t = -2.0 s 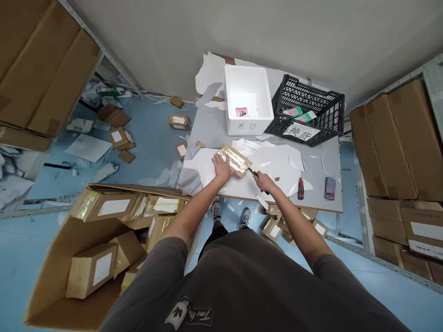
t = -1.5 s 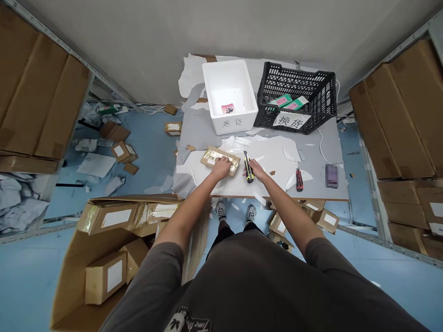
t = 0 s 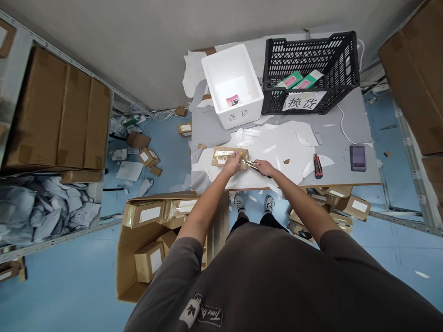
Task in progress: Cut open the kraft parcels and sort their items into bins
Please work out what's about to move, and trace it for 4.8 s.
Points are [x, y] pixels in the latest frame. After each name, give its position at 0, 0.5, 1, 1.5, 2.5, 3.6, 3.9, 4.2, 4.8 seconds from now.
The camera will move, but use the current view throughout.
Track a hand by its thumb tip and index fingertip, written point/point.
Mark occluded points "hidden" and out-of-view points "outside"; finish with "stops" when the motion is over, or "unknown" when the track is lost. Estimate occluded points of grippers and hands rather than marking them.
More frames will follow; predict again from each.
yellow and black utility knife: [252, 165] [264, 165] [259, 160] [257, 157] [249, 148] [255, 168] stops
left hand: [240, 171]/[241, 154] [240, 160]/[243, 154] [241, 160]/[242, 154] [242, 162]/[243, 157] [233, 168]/[218, 161] [237, 174]/[240, 163] [238, 175]/[237, 159] stops
right hand: [254, 164]/[253, 169] [264, 163]/[264, 167] [258, 162]/[257, 159] [258, 158]/[258, 155] [240, 150]/[245, 148] [253, 167]/[254, 171] [253, 166]/[255, 166] stops

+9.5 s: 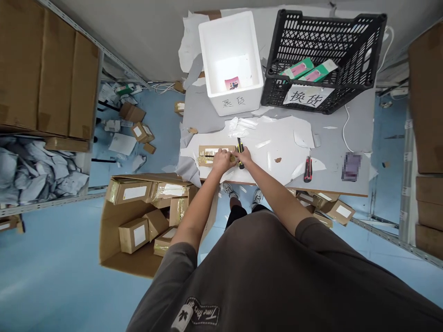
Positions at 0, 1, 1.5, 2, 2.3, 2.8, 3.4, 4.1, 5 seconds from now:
yellow and black utility knife: [240, 152] [242, 153] [247, 161] [244, 162] [242, 165] [248, 161] [243, 160] [242, 160] [241, 155]
left hand: [237, 162]/[231, 157] [226, 169]/[229, 158] [227, 169]/[230, 157] [227, 168]/[230, 155] [227, 169]/[230, 156] [228, 159]/[230, 150] stops
right hand: [231, 152]/[236, 150] [237, 150]/[240, 152] [240, 159]/[245, 163] [239, 161]/[245, 165] [236, 167]/[243, 169] [248, 162]/[248, 164] [243, 162]/[242, 158] [241, 163]/[241, 159] [242, 159]/[242, 155]

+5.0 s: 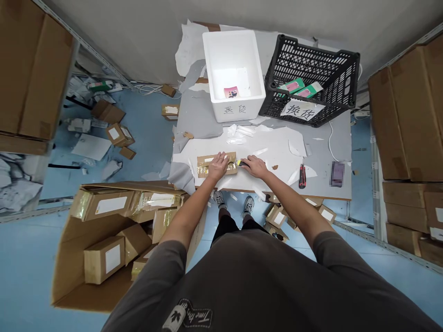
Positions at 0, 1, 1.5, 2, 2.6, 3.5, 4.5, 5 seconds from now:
small taped kraft parcel: [217, 164] [216, 166] [218, 165] [215, 166] [213, 166] [225, 155] stops
yellow and black utility knife: [242, 162] [273, 174] stops
white foam wrapping sheet: hidden hidden hidden [199, 167] [199, 167] [199, 167] [220, 153] [222, 152]
left hand: [228, 162]/[230, 159] [227, 161]/[229, 158] [228, 158]/[230, 157] [194, 152]/[194, 149] [206, 173]/[208, 180] [220, 178]/[227, 174] [228, 176]/[226, 177] [227, 176]/[226, 178]
right hand: [243, 167]/[242, 162] [275, 165]/[272, 170] [235, 165]/[241, 169] [220, 150]/[226, 150] [220, 162]/[224, 156] [226, 152]/[219, 144] [225, 161]/[226, 160] [224, 159]/[227, 157]

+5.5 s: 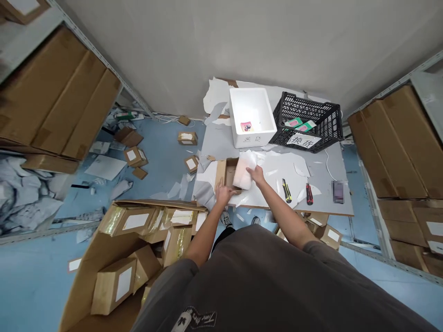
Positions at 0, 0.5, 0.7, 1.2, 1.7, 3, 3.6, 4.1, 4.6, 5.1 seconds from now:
small taped kraft parcel: [230, 174] [226, 172] [221, 172] stops
white foam wrapping sheet: [244, 170] [259, 181] [259, 180] [263, 179] [266, 182] [255, 183] stops
small orange pack with colorful print: [240, 172] [255, 185] [254, 185] [253, 182] [253, 184] [253, 186] [264, 166] [270, 155] [259, 155] [262, 150]
left hand: [236, 192]/[234, 192] [235, 191]/[235, 183] [252, 196]/[254, 190] [264, 189]/[261, 182] [255, 183]/[254, 179] [255, 192]/[251, 182] [263, 170]/[261, 160] [283, 174]/[280, 154] [263, 166]/[259, 152] [272, 171]/[268, 153]
right hand: [247, 168]/[248, 167] [259, 180]/[262, 181] [261, 181]/[266, 179] [273, 183]/[271, 183] [275, 184]/[274, 185] unknown

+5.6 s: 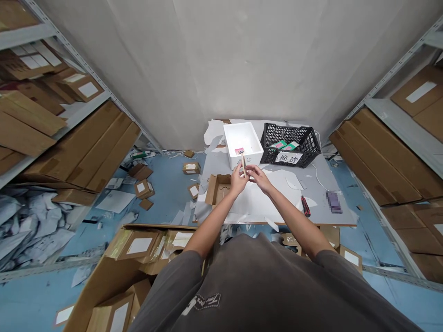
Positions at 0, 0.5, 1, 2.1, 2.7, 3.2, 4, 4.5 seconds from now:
small taped kraft parcel: [219, 189] [219, 189] [219, 189] [219, 189] [219, 189] [219, 189] [229, 193] [297, 191]
white foam wrapping sheet: [251, 201] [251, 201] [251, 201] [251, 201] [257, 205] [249, 195] [227, 191] [293, 193]
small orange pack with colorful print: [244, 167] [248, 166] [248, 153] [240, 149] stops
left hand: [250, 173]/[242, 161] [235, 171]/[234, 160] [239, 154]/[238, 145] [250, 188]/[247, 182] [245, 211]/[248, 207] [249, 192]/[249, 187] [219, 206]/[223, 207] [282, 205]/[284, 207]
right hand: [247, 171]/[246, 168] [247, 167]/[251, 162] [250, 147]/[253, 144] [270, 182]/[270, 180] [269, 211]/[268, 206] [247, 186]/[252, 186] [230, 207]/[233, 199] [295, 218]/[301, 208]

